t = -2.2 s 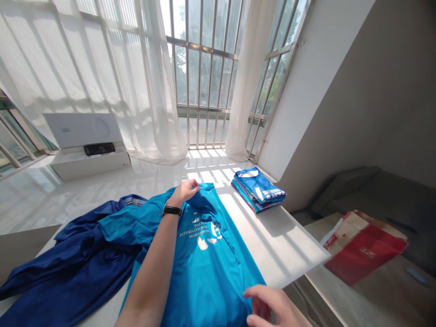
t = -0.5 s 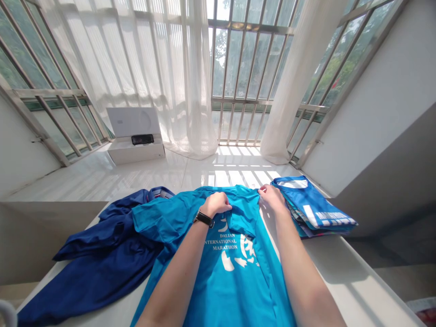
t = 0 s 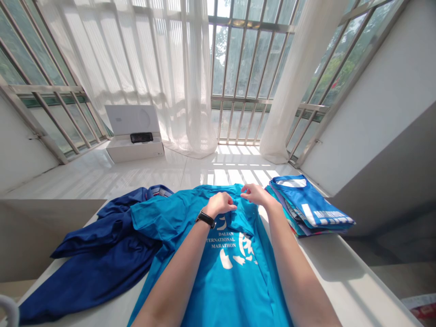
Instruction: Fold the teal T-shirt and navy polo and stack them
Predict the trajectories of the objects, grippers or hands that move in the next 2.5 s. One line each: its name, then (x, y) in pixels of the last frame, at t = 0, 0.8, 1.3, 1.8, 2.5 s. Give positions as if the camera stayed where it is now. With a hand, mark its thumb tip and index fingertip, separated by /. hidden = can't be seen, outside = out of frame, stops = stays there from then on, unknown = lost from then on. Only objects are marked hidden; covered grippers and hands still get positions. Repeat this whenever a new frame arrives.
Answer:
left hand: (235, 207)/(231, 209) (229, 202)/(224, 211) (226, 196)/(223, 195) (223, 191)/(223, 191) (227, 197)/(225, 193)
right hand: (242, 195)/(241, 194) (248, 192)/(244, 189) (249, 193)/(247, 192) (253, 189)/(251, 190) (230, 220)/(230, 218)

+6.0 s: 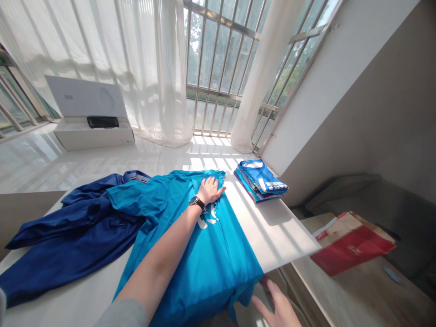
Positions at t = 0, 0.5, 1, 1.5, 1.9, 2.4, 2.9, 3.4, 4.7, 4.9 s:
teal marathon T-shirt: (193, 238) (198, 240) (194, 238) (194, 237) (193, 228) (194, 225) (195, 227) (204, 226) stops
left hand: (224, 187)/(220, 181) (220, 186)/(217, 181) (220, 186)/(217, 181) (216, 183)/(215, 182) (197, 177)/(197, 174) (195, 178)/(195, 174) (192, 172)/(195, 171) (156, 192)/(152, 183) (143, 187)/(144, 184) (141, 186)/(147, 183)
right hand: (254, 294)/(255, 280) (274, 280)/(260, 285) (264, 292)/(256, 302) (263, 267)/(270, 284) (224, 170)/(222, 175) (207, 177)/(205, 177) (197, 186)/(203, 177) (213, 185)/(218, 177) (154, 203)/(147, 193) (153, 205)/(154, 197)

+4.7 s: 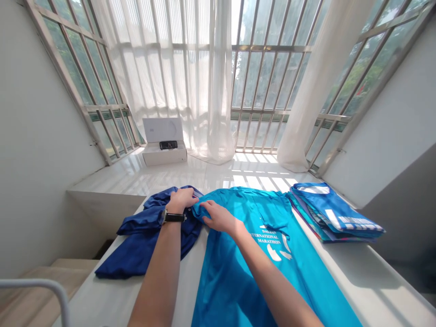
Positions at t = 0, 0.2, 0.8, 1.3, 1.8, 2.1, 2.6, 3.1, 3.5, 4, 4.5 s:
teal marathon T-shirt: (251, 254) (252, 253) (253, 252) (252, 251) (254, 253) (255, 253) (254, 254) (256, 253) (262, 251) stops
left hand: (195, 201)/(195, 198) (194, 200)/(197, 197) (193, 194)/(198, 191) (192, 196)/(198, 192) (220, 188)/(221, 178) (220, 202)/(222, 199) (230, 235)/(234, 226) (226, 218)/(232, 216) (247, 216)/(253, 215) (224, 204)/(226, 204) (221, 196)/(226, 190)
right hand: (204, 218)/(199, 207) (203, 220)/(203, 212) (204, 220)/(200, 210) (204, 224)/(203, 224) (233, 212)/(233, 205) (245, 202)/(245, 201) (235, 197)/(235, 198) (234, 196)/(234, 196) (243, 189)/(245, 188) (249, 200)/(254, 199) (250, 201)/(253, 197)

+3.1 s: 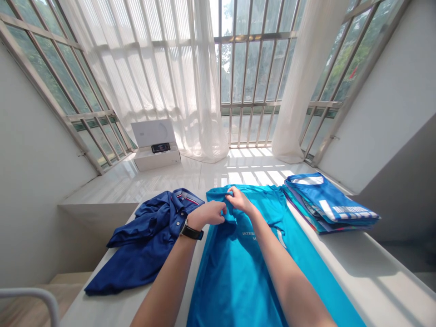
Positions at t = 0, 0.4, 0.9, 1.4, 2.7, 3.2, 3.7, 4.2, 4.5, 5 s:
teal marathon T-shirt: (252, 253) (258, 250) (260, 250) (258, 252) (260, 257) (260, 256) (261, 256) (260, 257) (261, 256) (254, 249)
left hand: (219, 219)/(225, 217) (239, 216)/(246, 214) (217, 204)/(220, 204) (215, 196)/(220, 190) (232, 193)/(231, 188) (232, 195)/(224, 196) (229, 185)/(225, 189) (226, 192)/(224, 190) (226, 192)/(224, 190) (241, 222)/(241, 210)
right hand: (227, 196)/(227, 195) (237, 187)/(238, 186) (243, 198)/(248, 196) (244, 199)/(247, 195) (244, 196)/(246, 192) (250, 191)/(251, 186) (254, 198)/(255, 192) (245, 203)/(251, 200) (251, 201)/(251, 197) (251, 191)/(250, 188)

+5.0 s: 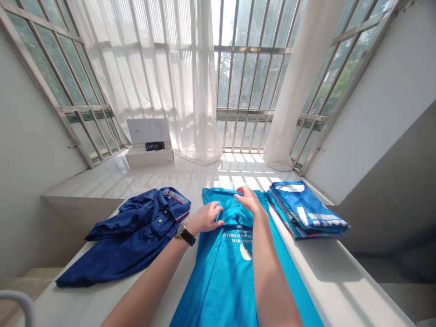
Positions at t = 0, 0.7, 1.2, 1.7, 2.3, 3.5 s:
teal marathon T-shirt: (237, 253) (239, 259) (242, 262) (236, 256) stops
left hand: (222, 223)/(223, 212) outside outside outside (221, 252)/(211, 227) outside
right hand: (235, 195)/(235, 192) (202, 189)/(195, 186) outside outside (250, 262)/(254, 241) outside

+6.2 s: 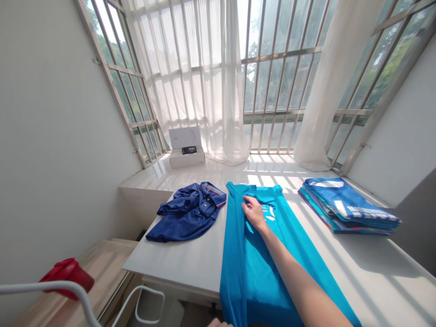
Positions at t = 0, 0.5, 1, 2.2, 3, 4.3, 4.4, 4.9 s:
teal marathon T-shirt: (269, 241) (266, 243) (267, 242) (266, 244) (266, 244) hidden hidden (268, 259)
right hand: (242, 202)/(241, 198) (241, 204)/(240, 199) (248, 206)/(247, 199) (252, 197)/(253, 188) outside unknown

